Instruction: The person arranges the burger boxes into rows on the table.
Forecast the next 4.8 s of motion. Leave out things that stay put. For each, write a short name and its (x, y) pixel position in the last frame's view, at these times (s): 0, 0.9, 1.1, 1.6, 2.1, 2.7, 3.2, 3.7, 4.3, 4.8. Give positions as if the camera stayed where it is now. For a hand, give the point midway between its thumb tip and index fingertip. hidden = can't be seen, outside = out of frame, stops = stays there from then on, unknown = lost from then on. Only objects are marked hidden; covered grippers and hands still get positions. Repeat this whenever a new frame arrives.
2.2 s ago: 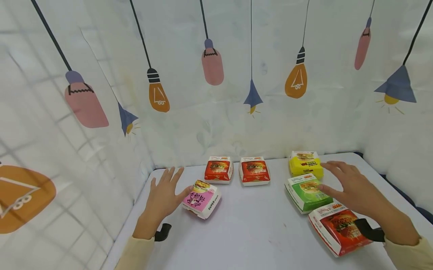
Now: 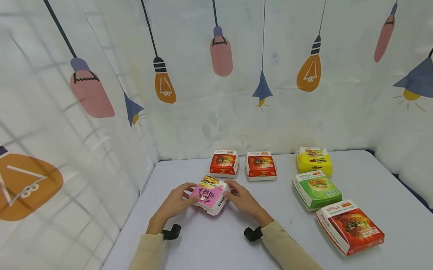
pink burger box: (210, 195) (216, 201) stops
left hand: (191, 195) (197, 201) (197, 201) (196, 201) (194, 198) (194, 194) (199, 196) (201, 198) (198, 198) (197, 197)
right hand: (217, 189) (222, 194) (223, 194) (225, 196) (225, 199) (223, 196) stops

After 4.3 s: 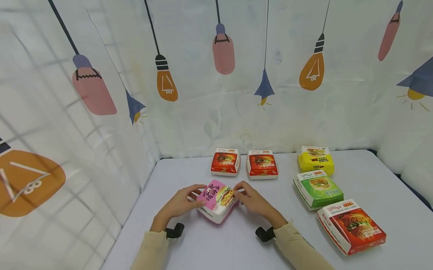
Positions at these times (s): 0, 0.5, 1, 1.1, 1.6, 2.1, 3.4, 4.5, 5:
left hand: (199, 197) (198, 195) (198, 192) (198, 192) (199, 194) (200, 195) (195, 187) (204, 165) (208, 166)
right hand: (227, 193) (226, 194) (224, 193) (224, 193) (224, 195) (224, 196) (233, 188) (225, 168) (223, 169)

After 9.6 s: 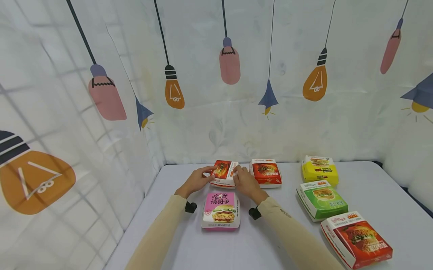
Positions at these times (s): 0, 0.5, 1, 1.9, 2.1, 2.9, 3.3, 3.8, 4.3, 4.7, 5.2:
left hand: (209, 173) (211, 174) (210, 174) (208, 174) (209, 175) (207, 179) (206, 179) (204, 178) (210, 159) (240, 156) (253, 170)
right hand: (227, 175) (226, 174) (226, 175) (229, 179) (230, 180) (230, 183) (230, 183) (231, 183) (247, 179) (267, 171) (271, 171)

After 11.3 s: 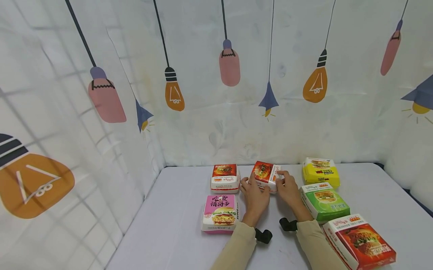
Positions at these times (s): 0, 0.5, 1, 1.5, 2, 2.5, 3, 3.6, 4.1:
left hand: (254, 180) (254, 181) (255, 180) (255, 180) (253, 180) (253, 179) (254, 179) (256, 174) (279, 178)
right hand: (273, 177) (274, 175) (274, 176) (275, 178) (278, 178) (277, 178) (277, 178) (282, 169) (315, 157)

